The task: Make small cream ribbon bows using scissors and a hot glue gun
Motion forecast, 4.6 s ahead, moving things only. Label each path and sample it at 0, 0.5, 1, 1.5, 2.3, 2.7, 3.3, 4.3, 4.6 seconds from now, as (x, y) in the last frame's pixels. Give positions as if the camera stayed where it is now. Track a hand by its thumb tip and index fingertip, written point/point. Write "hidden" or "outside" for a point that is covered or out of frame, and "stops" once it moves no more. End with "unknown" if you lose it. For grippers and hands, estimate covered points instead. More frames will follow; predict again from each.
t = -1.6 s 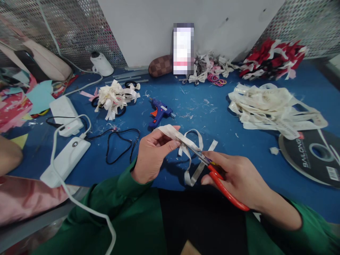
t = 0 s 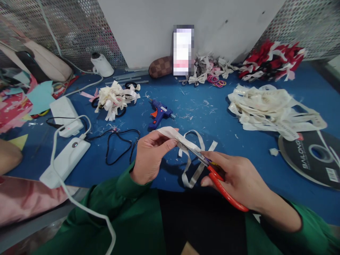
left hand: (180, 140)/(176, 130) (179, 139)/(174, 129) (182, 142)/(179, 131) (170, 131)/(176, 128) (181, 141)/(178, 130) (181, 141)/(177, 131) (184, 145)/(180, 132) (183, 142)/(179, 132) (183, 143)/(179, 132)

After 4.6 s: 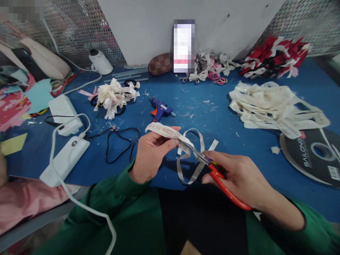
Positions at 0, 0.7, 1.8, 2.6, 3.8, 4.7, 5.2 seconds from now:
left hand: (183, 141)/(179, 131) (185, 144)/(183, 132) (179, 136)/(177, 130) (180, 139)/(177, 128) (185, 144)/(182, 131) (185, 145)/(183, 131) (176, 133)/(176, 127)

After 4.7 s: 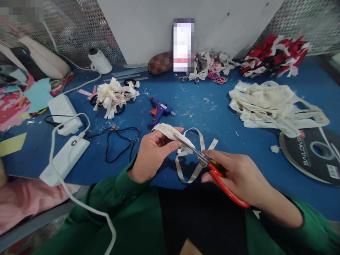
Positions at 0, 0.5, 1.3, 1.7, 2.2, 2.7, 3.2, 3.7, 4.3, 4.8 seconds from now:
left hand: (185, 144)/(183, 130) (176, 132)/(176, 126) (181, 138)/(178, 130) (180, 138)/(177, 129) (183, 141)/(179, 130) (181, 138)/(179, 130) (179, 135)/(177, 128) (184, 139)/(180, 129) (184, 141)/(181, 130) (184, 142)/(181, 130)

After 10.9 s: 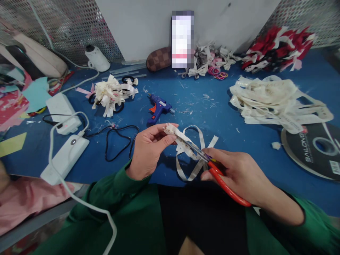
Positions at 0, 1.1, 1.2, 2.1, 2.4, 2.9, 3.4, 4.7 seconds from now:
cream ribbon: (183, 141) (183, 143) (183, 143) (183, 144) (183, 144) (184, 146) (184, 148) (185, 150)

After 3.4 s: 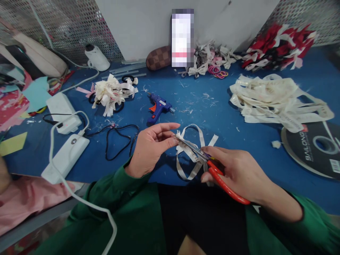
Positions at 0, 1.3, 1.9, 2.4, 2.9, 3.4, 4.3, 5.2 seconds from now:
red-handled scissors: (211, 164) (213, 164) (212, 164) (233, 149) (239, 136) (235, 145) hidden hidden
cream ribbon: (184, 147) (185, 149) (185, 150) (186, 149) (186, 151) (186, 149) (182, 116) (184, 103)
cream ribbon: hidden hidden hidden hidden hidden hidden (197, 161) (206, 143)
left hand: (181, 139)/(179, 125) (182, 140)/(182, 125) (183, 142)/(184, 126) (177, 131)/(177, 123) (177, 131)/(178, 124) (181, 135)/(181, 128) (159, 107)/(156, 102) (160, 108)/(166, 114)
right hand: (199, 173)/(201, 159) (200, 172)/(204, 165) (199, 171)/(204, 164) (213, 144)/(220, 130) (230, 128)/(240, 111) (226, 129)/(234, 121) (208, 120)/(204, 124) (242, 92)/(239, 92)

